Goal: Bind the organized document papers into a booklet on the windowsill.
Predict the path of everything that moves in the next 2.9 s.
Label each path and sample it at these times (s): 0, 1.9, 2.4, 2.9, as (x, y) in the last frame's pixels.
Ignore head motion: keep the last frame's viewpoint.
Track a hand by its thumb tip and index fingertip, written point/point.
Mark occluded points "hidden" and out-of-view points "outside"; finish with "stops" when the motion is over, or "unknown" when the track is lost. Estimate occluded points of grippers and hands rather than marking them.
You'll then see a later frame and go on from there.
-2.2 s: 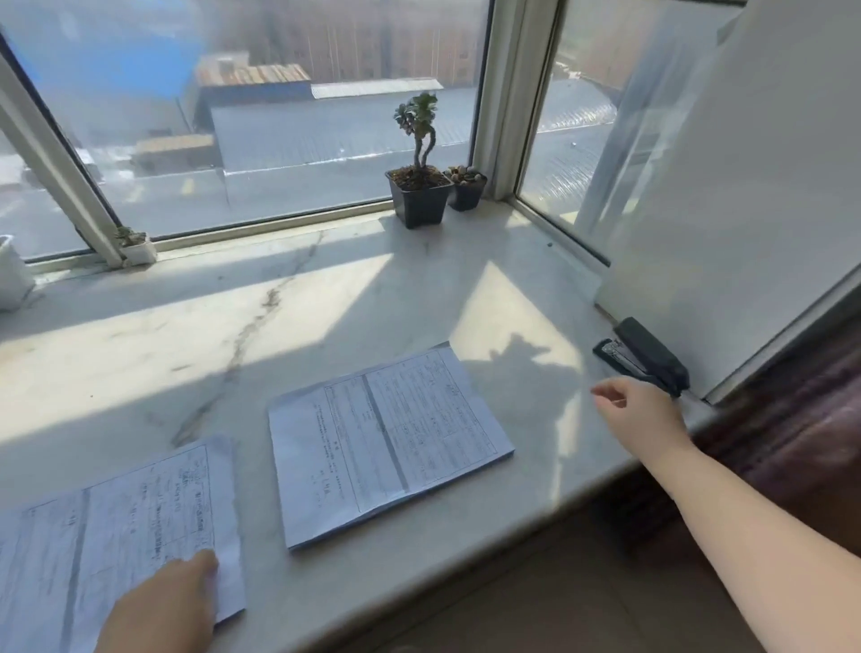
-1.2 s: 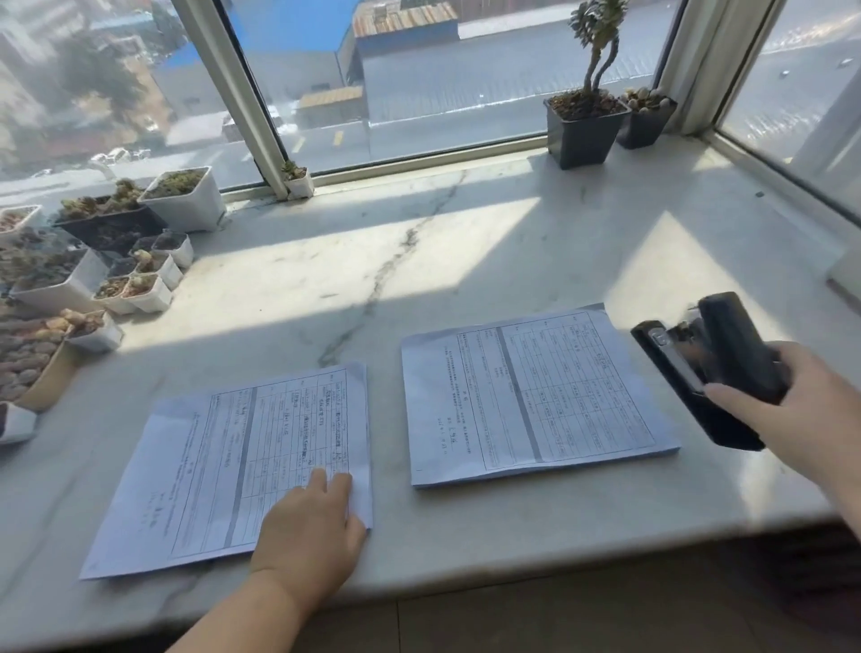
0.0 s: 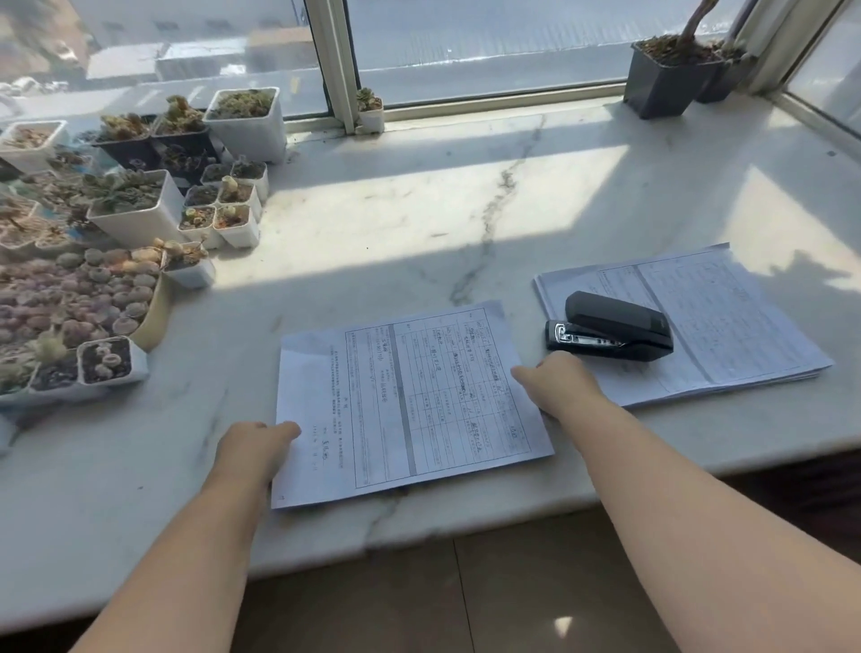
stack of printed forms with dark handwriting: (406, 401) hidden (358, 385) (378, 411)

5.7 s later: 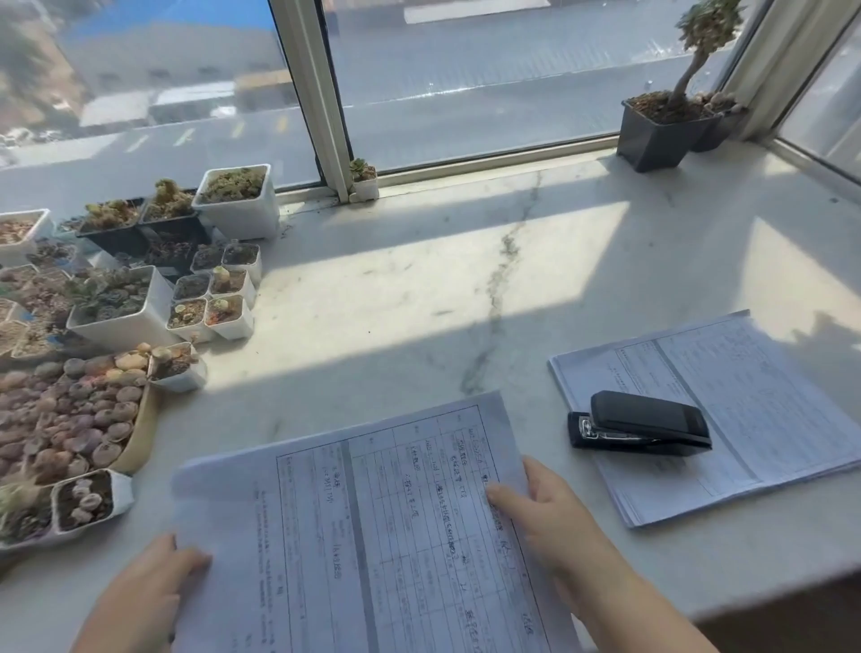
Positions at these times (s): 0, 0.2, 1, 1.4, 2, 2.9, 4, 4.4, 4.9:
black stapler: (642, 424) (642, 424) (642, 424) (642, 424) (608, 420) (507, 429) (513, 427) (507, 433) (507, 438)
stack of printed forms with dark handwriting: hidden (377, 565) (399, 569) (398, 569) (390, 571) (378, 584) (379, 583) (383, 583) (387, 591)

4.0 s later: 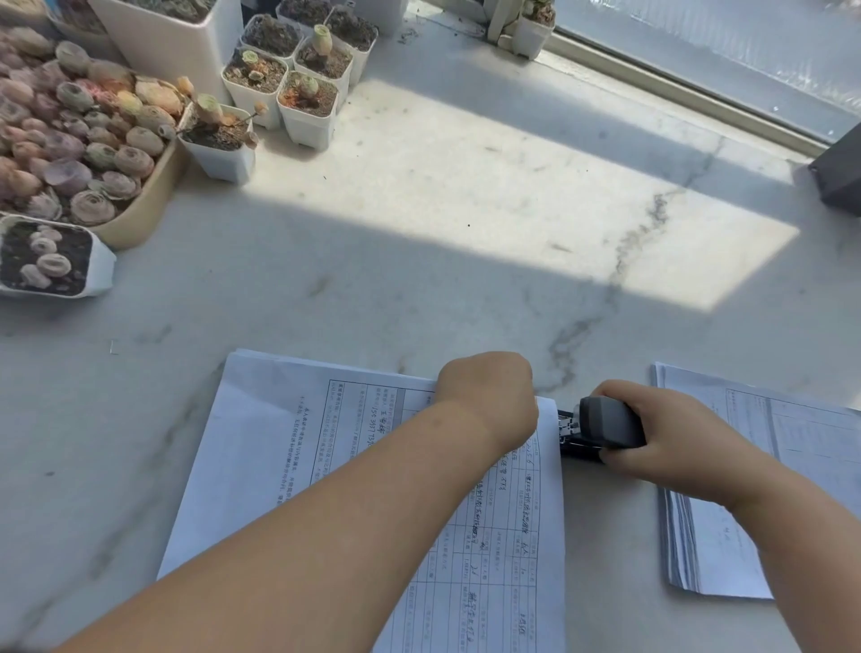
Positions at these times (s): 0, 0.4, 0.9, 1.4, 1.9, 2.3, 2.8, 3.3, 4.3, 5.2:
black stapler: (612, 428) (610, 434) (601, 437) (617, 440) (642, 442) (655, 439) (621, 438) (804, 386) outside outside
stack of printed forms with dark handwriting: (377, 512) (382, 515) (384, 525) (384, 525) (373, 517) (380, 517) (377, 497) (331, 464) stops
stack of printed forms with faint writing: (774, 491) (774, 491) (774, 491) (774, 491) (774, 491) (774, 491) (774, 491) (774, 491) (783, 495) (795, 525)
left hand: (511, 384)/(520, 393) (528, 390)/(532, 398) (532, 397)/(525, 403) (537, 395)/(527, 398) (536, 393)/(524, 403) (541, 398)/(528, 405) (518, 384)/(522, 395) (492, 397)/(515, 356) (703, 464)/(690, 468) (733, 489)/(730, 461)
right hand: (612, 452)/(601, 433) (605, 463)/(597, 438) (586, 325)/(572, 365) (567, 328)/(564, 380) (561, 346)/(562, 363) (576, 324)/(564, 367) (626, 449)/(616, 418) (791, 417)/(812, 404) outside outside

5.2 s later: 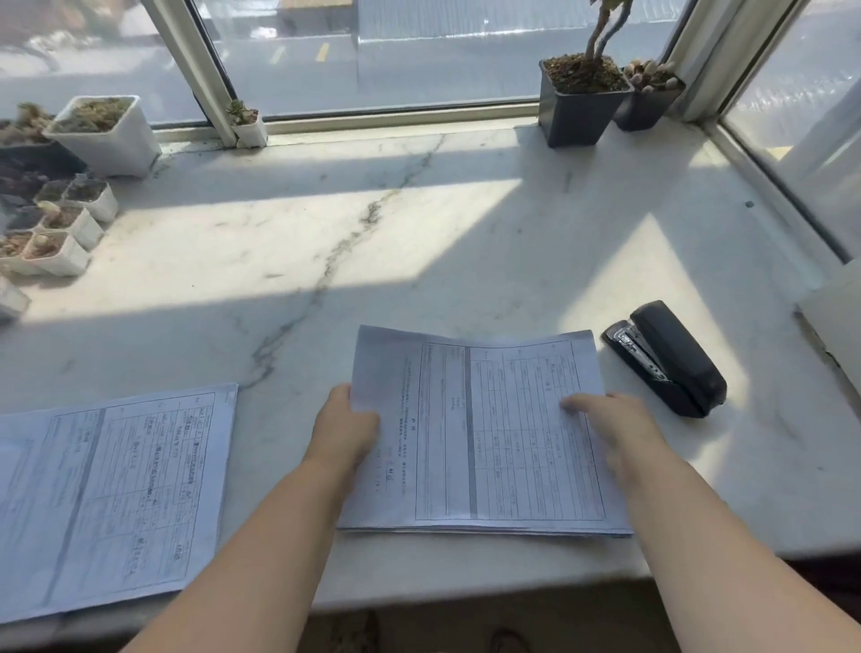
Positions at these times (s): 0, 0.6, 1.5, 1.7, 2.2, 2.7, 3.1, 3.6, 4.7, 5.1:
stack of printed forms with faint writing: (478, 434) (427, 367) (406, 415) (402, 467) (416, 463) (441, 461) (435, 444) (428, 446) (401, 408) (401, 418)
left hand: (372, 418)/(377, 397) (261, 418)/(277, 386) (281, 446)/(288, 426) (288, 499)/(286, 482) (439, 388)/(435, 342) (528, 349)/(523, 369) (526, 348)/(526, 368) (414, 378)/(397, 372) (264, 448)/(272, 399) (270, 450)/(275, 417)
right hand: (564, 403)/(573, 401) (565, 367)/(547, 334) (536, 390)/(523, 378) (517, 415)/(509, 415) (510, 417)/(499, 415) (526, 417)/(514, 419) (539, 371)/(521, 396) (545, 367)/(526, 378) (586, 359)/(553, 363) (613, 352)/(581, 375)

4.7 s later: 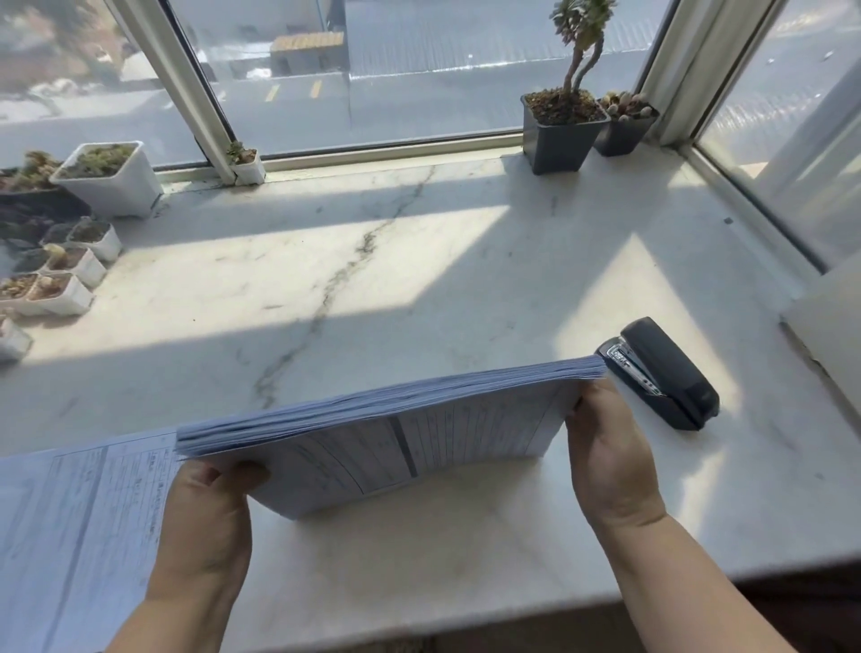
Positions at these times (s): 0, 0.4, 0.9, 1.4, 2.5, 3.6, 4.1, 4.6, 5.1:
black stapler: (661, 374) (661, 374) (661, 374) (661, 374) (661, 374) (584, 420) (565, 429) (555, 434) (565, 434)
stack of printed forms with faint writing: (401, 431) (402, 443) (402, 441) (409, 508) (441, 460) (418, 501) (409, 512) (410, 521) (399, 525)
left hand: (267, 476)/(274, 427) (273, 478)/(278, 445) (271, 474)/(279, 437) (288, 488)/(298, 481) (520, 387)/(504, 402) (522, 400)/(522, 404) (525, 410)/(524, 413) (517, 407)/(517, 409) (513, 415)/(517, 411)
right hand: (578, 377)/(545, 381) (601, 369)/(572, 392) (527, 424)/(521, 392) (527, 448)/(514, 447) (554, 419)/(554, 417) (587, 440)/(570, 421) (572, 451)/(551, 435) (528, 348)/(526, 378) (524, 350)/(529, 380)

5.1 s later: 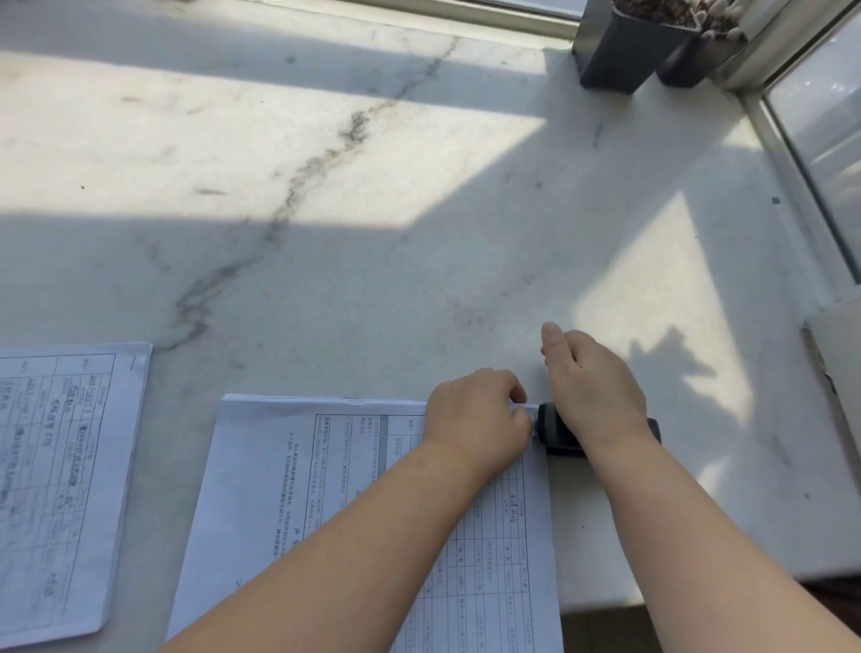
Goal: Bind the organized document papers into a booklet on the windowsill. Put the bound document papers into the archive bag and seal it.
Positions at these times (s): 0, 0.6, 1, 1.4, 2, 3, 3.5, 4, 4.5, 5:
black stapler: (585, 432) (583, 432) (587, 433) (609, 434) (608, 433) (638, 375) (638, 375) (638, 375) hidden hidden
stack of printed forms with faint writing: (374, 532) (376, 547) (374, 538) (373, 507) (395, 544) (356, 467) (356, 467) hidden hidden hidden
left hand: (523, 397)/(524, 389) (516, 401)/(522, 397) (514, 400)/(522, 396) (505, 404)/(510, 390) (471, 418)/(456, 424) (443, 582)/(428, 473) (490, 590)/(470, 487) unknown
right hand: (554, 320)/(545, 354) (551, 320)/(545, 355) (541, 327)/(544, 373) (530, 342)/(534, 359) (600, 438)/(595, 391) (527, 598)/(541, 531) (652, 642)/(647, 561) unknown

